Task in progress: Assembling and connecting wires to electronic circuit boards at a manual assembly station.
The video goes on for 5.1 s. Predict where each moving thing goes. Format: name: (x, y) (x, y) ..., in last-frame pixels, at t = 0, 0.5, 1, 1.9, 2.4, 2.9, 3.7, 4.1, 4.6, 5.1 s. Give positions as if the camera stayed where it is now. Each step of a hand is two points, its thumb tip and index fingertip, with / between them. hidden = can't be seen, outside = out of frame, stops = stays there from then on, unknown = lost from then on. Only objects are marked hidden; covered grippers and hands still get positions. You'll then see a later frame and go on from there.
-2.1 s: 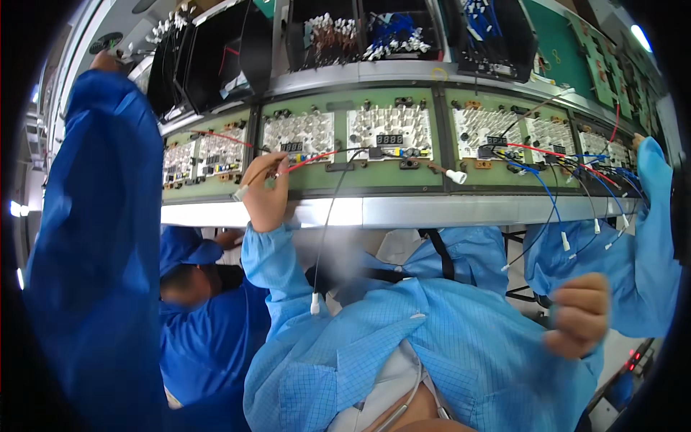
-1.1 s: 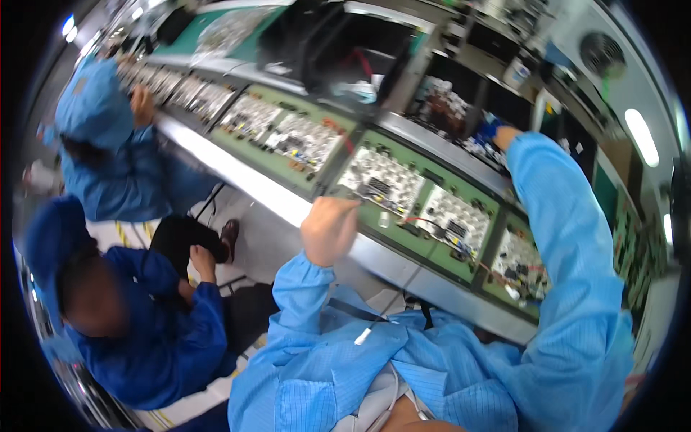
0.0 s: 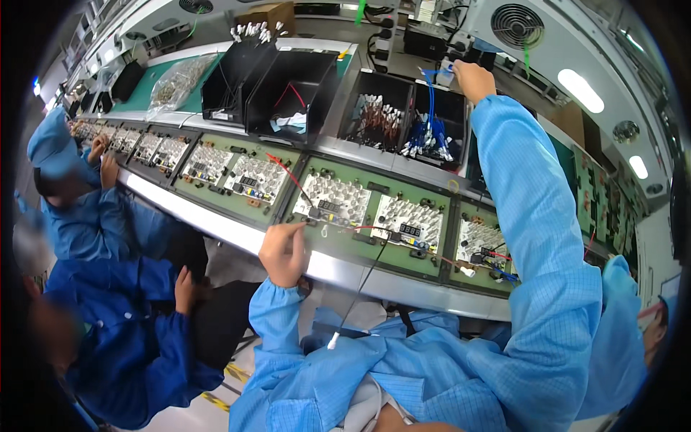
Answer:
two-branch blue wire with ring terminal: hidden hidden hidden (147, 214) (296, 203) (300, 201) (303, 205) (303, 202) (312, 196) (301, 196)
two-branch blue wire with ring terminal: hidden hidden hidden hidden (606, 207) (592, 211) (503, 192) (507, 192) (472, 210) (461, 223)
left hand: (297, 229)/(300, 224) (295, 232)/(297, 227) (252, 230)/(250, 215) (222, 191)/(227, 186) (309, 201)/(308, 198) (310, 203)/(310, 199) (318, 208)/(315, 201) (317, 207)/(316, 199) (325, 206)/(323, 199) (318, 208)/(320, 199)
right hand: (457, 75)/(460, 76) (461, 71)/(459, 74) (487, 59)/(474, 64) (454, 80)/(428, 79) (596, 117)/(579, 105) (595, 129)/(570, 122) (473, 193)/(473, 199) (474, 195)/(472, 200) (457, 212)/(454, 214) (438, 228)/(433, 229)

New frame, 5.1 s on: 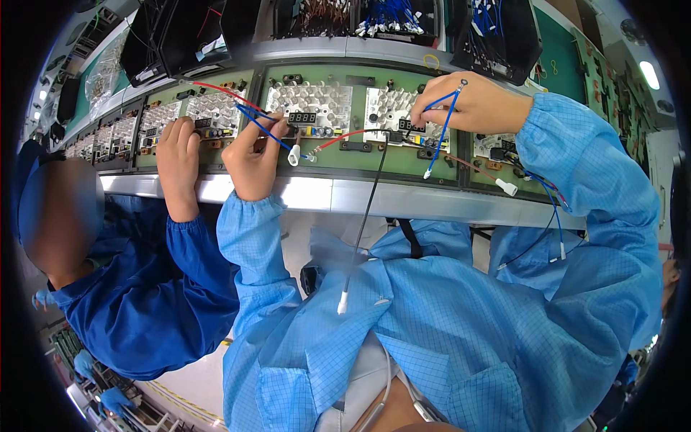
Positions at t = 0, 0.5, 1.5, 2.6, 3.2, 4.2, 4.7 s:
two-branch blue wire with ring terminal: (255, 119) (266, 122) hidden hidden hidden (288, 130) (288, 130)
two-branch blue wire with ring terminal: (451, 108) (436, 123) (502, 166) stops
single blue wire with white connector: hidden hidden hidden hidden hidden (281, 236) (333, 143)
left hand: (278, 126)/(277, 116) (285, 114)/(284, 107) (250, 107)/(246, 94) (193, 141)/(193, 117) (283, 233)/(313, 194) (318, 157)/(323, 142) (359, 142)/(362, 130)
right hand: (427, 120)/(421, 121) (429, 114)/(419, 113) (463, 2)/(464, 14) (561, 262)/(537, 263) (377, 239)/(356, 250) (539, 293)/(516, 274) (539, 297)/(515, 281)

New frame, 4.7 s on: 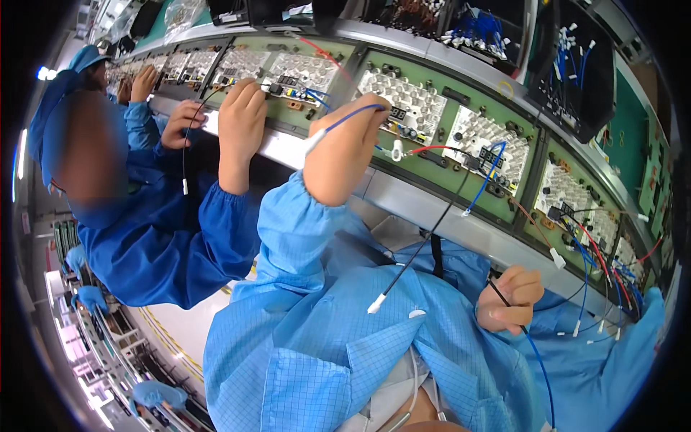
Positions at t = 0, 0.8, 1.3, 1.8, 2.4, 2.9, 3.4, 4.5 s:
single blue wire with white connector: (354, 113) (347, 117) (396, 117) (445, 135) (452, 171) stops
single blue wire with white connector: (537, 354) (533, 356) (537, 354) (614, 298) (575, 179) (571, 182) (563, 184) (555, 264)
left hand: (377, 118)/(383, 107) (386, 115)/(386, 108) (400, 117)/(398, 113) (381, 122)/(401, 99) (329, 125)/(335, 117) (343, 124)/(346, 116) (346, 130)/(352, 121) (373, 148)/(375, 141)
right hand: (508, 344)/(489, 317) (503, 343)/(485, 317) (514, 344)/(500, 316) (608, 273)/(608, 269) (529, 164)/(523, 162) (528, 166)/(523, 165) (527, 174)/(524, 172) (516, 237)/(519, 247)

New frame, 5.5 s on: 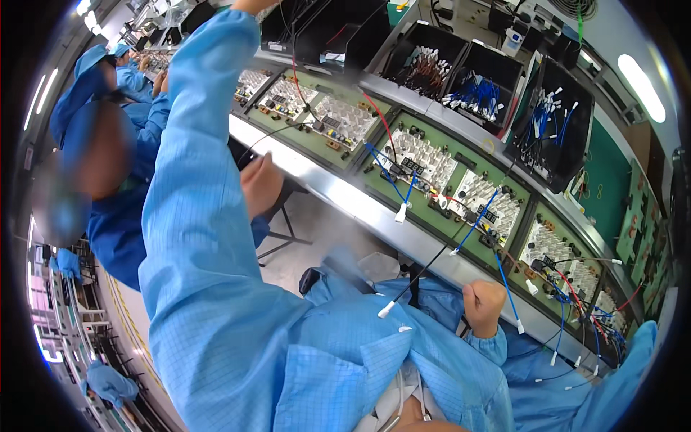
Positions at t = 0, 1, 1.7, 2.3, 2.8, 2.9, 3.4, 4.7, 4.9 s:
black wire with white connector: hidden hidden (243, 22) (292, 194) (296, 191) (294, 191) (300, 195) (352, 187) (352, 187)
left hand: outside (263, 25)/(263, 28) (237, 56)/(242, 56) (337, 157)/(354, 151) (358, 162)/(374, 157) (359, 163)/(376, 156) (358, 162)/(376, 153) (354, 178)/(365, 165) (345, 181)/(353, 170)
right hand: (462, 289)/(473, 302) (464, 293)/(470, 303) (459, 295)/(464, 300) (459, 284)/(463, 289) unknown

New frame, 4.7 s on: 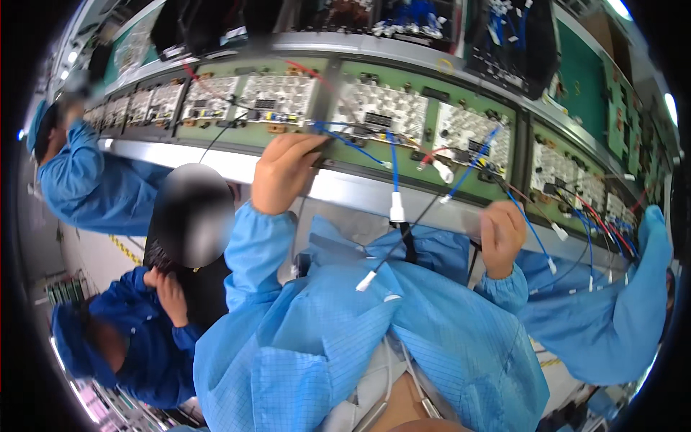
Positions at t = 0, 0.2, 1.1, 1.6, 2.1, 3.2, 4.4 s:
left hand: (314, 157)/(321, 141) (307, 162)/(311, 149) (305, 157)/(311, 145) (301, 160)/(306, 148) (327, 162)/(329, 152) stops
right hand: (482, 217)/(483, 216) (480, 204)/(482, 197) (474, 194)/(480, 190) (472, 191)/(479, 187) (491, 197)/(496, 194) (491, 201)/(497, 197) (494, 202)/(499, 196)

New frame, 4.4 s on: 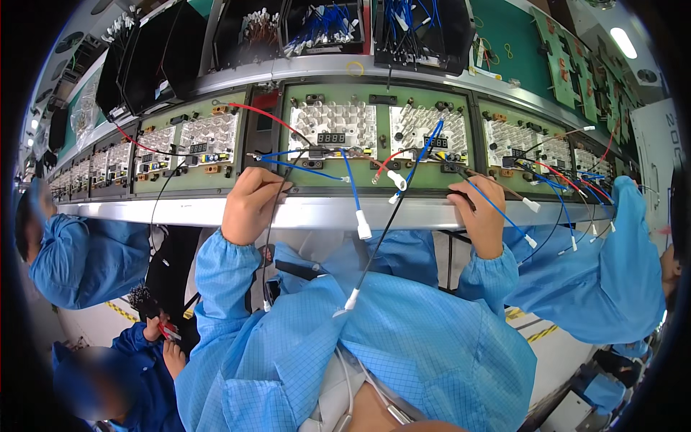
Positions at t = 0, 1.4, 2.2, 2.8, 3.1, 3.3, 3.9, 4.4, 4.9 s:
left hand: (280, 194)/(282, 183) (252, 174)/(261, 162) (273, 270)/(270, 271) (364, 250)/(365, 253) (354, 262)/(355, 255) (348, 256)/(347, 253) (352, 262)/(354, 255) (252, 231)/(253, 261) (245, 185)/(236, 187)
right hand: (455, 197)/(459, 189) (428, 178)/(435, 187) (406, 280)/(368, 272) (425, 278)/(392, 275) (410, 295)/(378, 286) (411, 292)/(395, 289) (442, 263)/(438, 267) (431, 263)/(427, 262) (478, 220)/(475, 229)

